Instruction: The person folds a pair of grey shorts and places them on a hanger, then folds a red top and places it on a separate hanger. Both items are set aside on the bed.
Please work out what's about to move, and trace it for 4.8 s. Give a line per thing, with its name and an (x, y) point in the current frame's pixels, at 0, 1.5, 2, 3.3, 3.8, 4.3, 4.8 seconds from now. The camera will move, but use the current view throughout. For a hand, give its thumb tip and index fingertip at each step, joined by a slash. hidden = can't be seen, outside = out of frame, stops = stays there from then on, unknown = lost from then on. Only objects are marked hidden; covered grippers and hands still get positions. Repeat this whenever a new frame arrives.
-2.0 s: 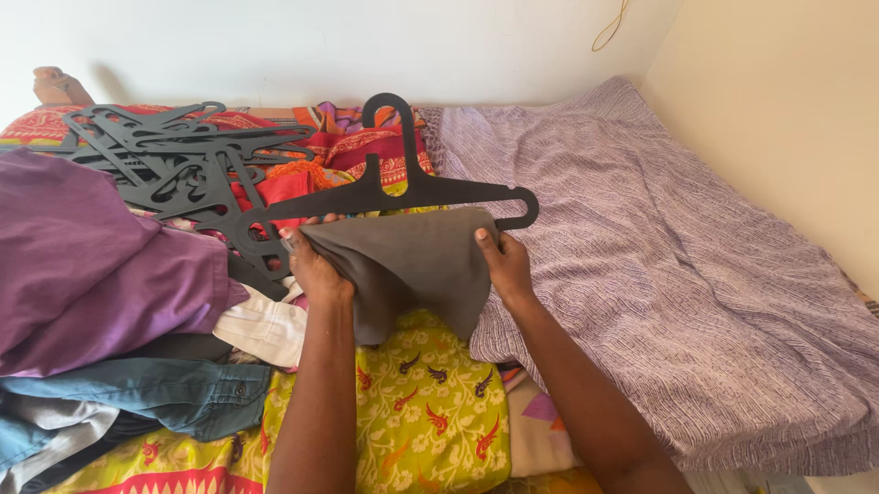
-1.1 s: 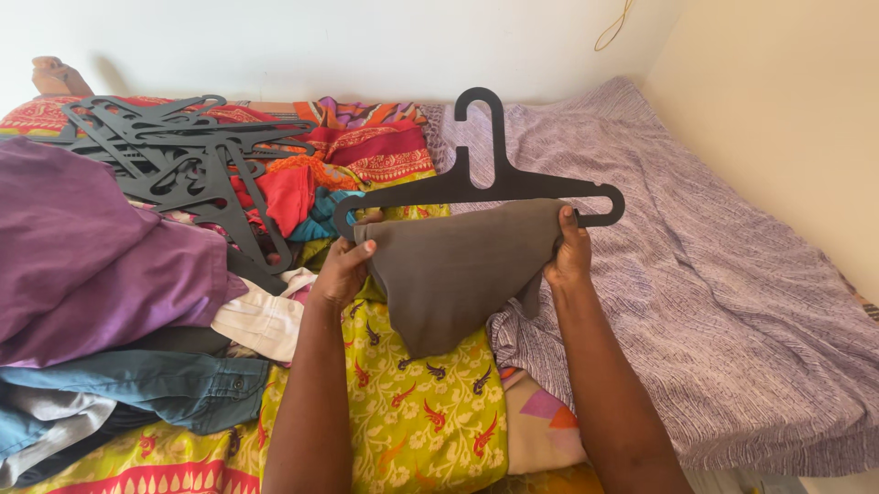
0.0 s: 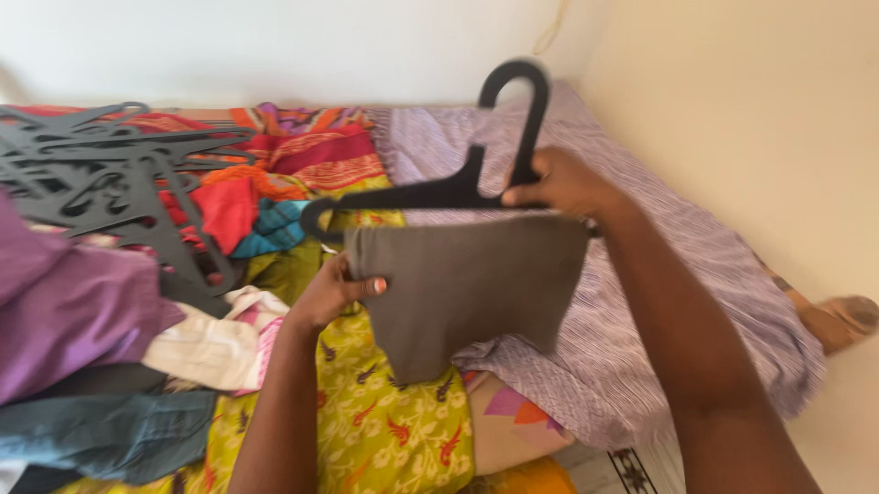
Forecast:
grey shorts: (467, 285) (670, 285) stops
black plastic hanger: (483, 200) (715, 353) stops
red top: (224, 210) (224, 210) (224, 210) (376, 224) (393, 283) (427, 293) (379, 334)
left hand: (379, 284)/(382, 248) (377, 315)/(366, 298) (293, 271)/(277, 250) (220, 195)/(217, 181) (182, 259)/(185, 242) (315, 325)/(306, 316) (279, 329)/(265, 312)
right hand: (509, 201)/(508, 188) (768, 371)/(734, 345) (492, 263)/(480, 253) (440, 242)/(429, 216) (506, 209)/(493, 205) (509, 234)/(504, 233) (420, 369)/(436, 340)

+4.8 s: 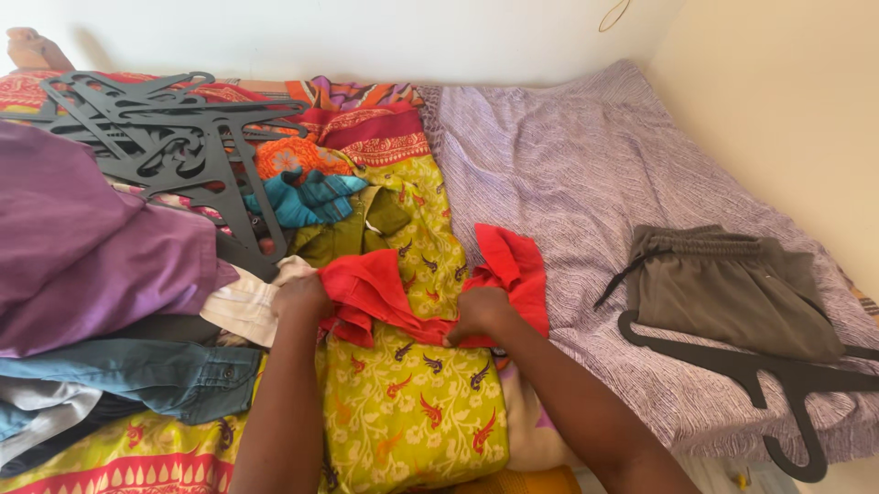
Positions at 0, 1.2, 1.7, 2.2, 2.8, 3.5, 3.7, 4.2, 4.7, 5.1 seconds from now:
left hand: (327, 296)/(314, 279) (295, 256)/(278, 257) (394, 266)/(388, 268) (378, 281)/(378, 281) (412, 264)/(404, 268) (423, 272)/(420, 279) (425, 280)/(422, 281) (417, 271)/(422, 273) (423, 271)/(418, 284) (420, 276)/(421, 286)
right hand: (455, 346)/(472, 320) (439, 310)/(466, 292) (463, 293)/(470, 297) (431, 286)/(432, 278) (434, 271)/(437, 266) (431, 276)/(436, 272) (430, 278)/(434, 271) (432, 274)/(438, 271) (429, 277)/(436, 273) (428, 282)/(438, 281)

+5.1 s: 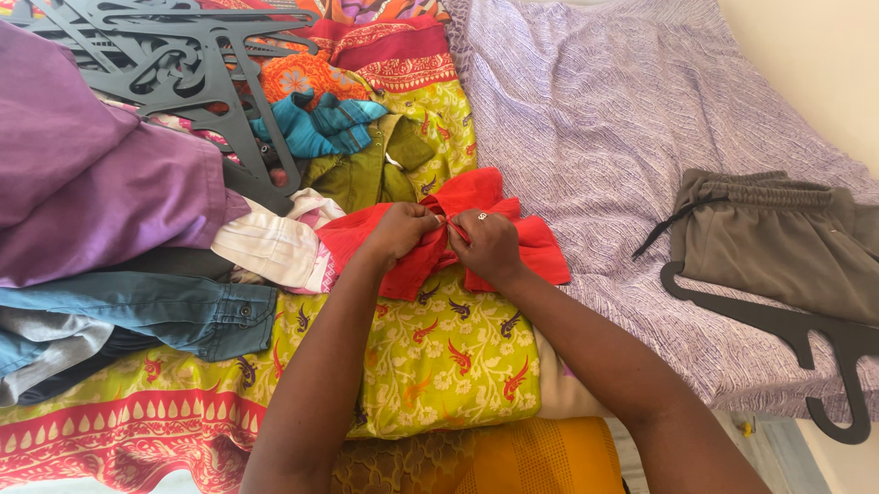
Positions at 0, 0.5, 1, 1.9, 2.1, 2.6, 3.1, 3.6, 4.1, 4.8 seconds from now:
left hand: (440, 220)/(440, 231) (436, 221)/(439, 232) (439, 235)/(432, 234) (444, 222)/(444, 226) (445, 226)/(433, 230) (441, 226)/(428, 236) (443, 224)/(443, 230) (437, 214)/(444, 216) (436, 207)/(445, 213) (435, 192)/(448, 203)
right hand: (450, 227)/(461, 227) (449, 231)/(457, 227) (460, 223)/(459, 213) (466, 217)/(467, 222) (458, 219)/(461, 230) (455, 220)/(462, 222) (453, 224)/(459, 220) (452, 230)/(455, 222) (455, 219)/(458, 204) (463, 215)/(465, 206)

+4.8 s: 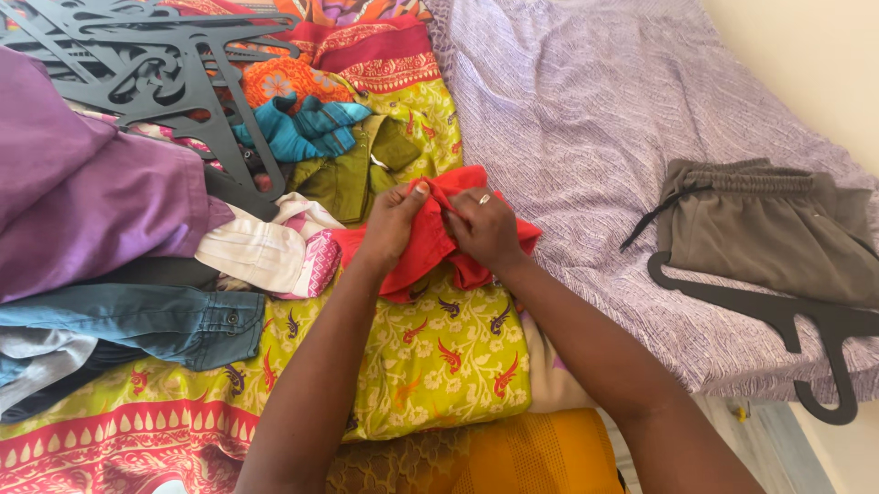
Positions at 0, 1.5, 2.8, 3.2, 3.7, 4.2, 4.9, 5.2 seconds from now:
left hand: (422, 190)/(436, 201) (423, 214)/(433, 213) (437, 219)/(444, 218) (435, 212)/(447, 210) (422, 196)/(432, 193) (434, 220)/(426, 193) (426, 213)/(427, 184) (426, 214)/(430, 185)
right hand: (450, 213)/(453, 203) (441, 225)/(441, 210) (449, 214)/(452, 208) (452, 213)/(451, 206) (467, 204)/(464, 184) (449, 209)/(446, 199) (446, 215)/(444, 202) (452, 218)/(447, 204)

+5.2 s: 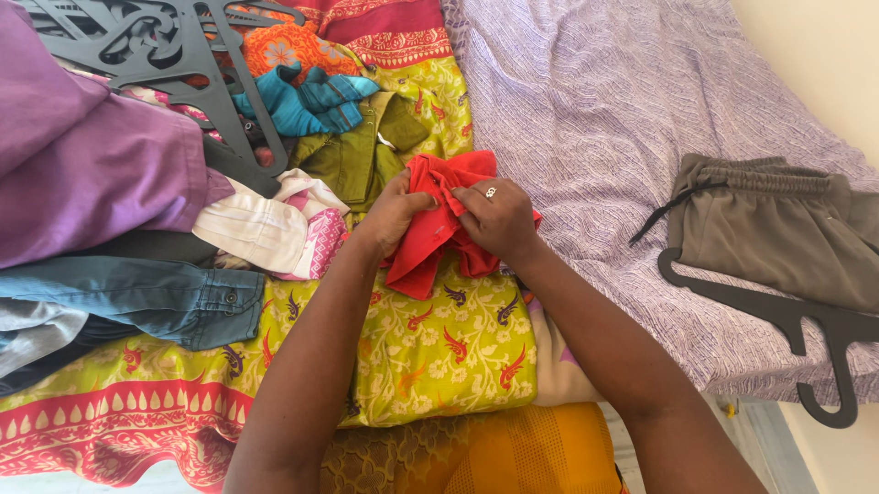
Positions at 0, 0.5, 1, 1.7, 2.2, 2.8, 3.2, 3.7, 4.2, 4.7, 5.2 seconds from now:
red top: (444, 220) (445, 222) (445, 223) (444, 222) (443, 221) (446, 223) (444, 216) (442, 218) (447, 223) (445, 220) (438, 198)
left hand: (435, 201)/(440, 171) (438, 202)/(439, 172) (436, 201)/(440, 171) (434, 199)/(439, 173) (435, 200)/(443, 178) (452, 197)/(460, 199) (441, 198)/(447, 184) (442, 198)/(431, 171) (447, 207)/(439, 178) (441, 202)/(436, 170) (428, 191)/(433, 158)

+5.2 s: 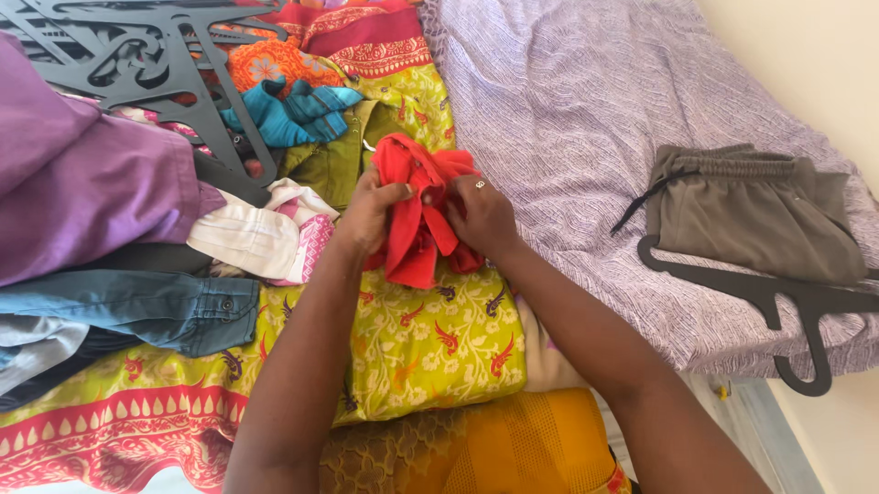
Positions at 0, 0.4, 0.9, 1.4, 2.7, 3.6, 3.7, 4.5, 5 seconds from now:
red top: (422, 206) (407, 203) (444, 201) (478, 201) (479, 189) (410, 93) (399, 42) (434, 270) (427, 257)
left hand: (411, 199)/(415, 168) (368, 183)/(370, 161) (400, 215)/(379, 194) (400, 215)/(398, 197) (377, 190)/(376, 189) (235, 75)/(244, 48) (188, 43)/(199, 14) (393, 234)/(377, 205) (459, 223)/(450, 195)
right hand: (445, 208)/(453, 189) (479, 183)/(473, 165) (558, 142)/(557, 137) (564, 157)/(567, 150) (601, 146)/(609, 120) (575, 47)/(578, 32) (615, 21)/outside (521, 193)/(527, 192) (493, 191)/(507, 185)

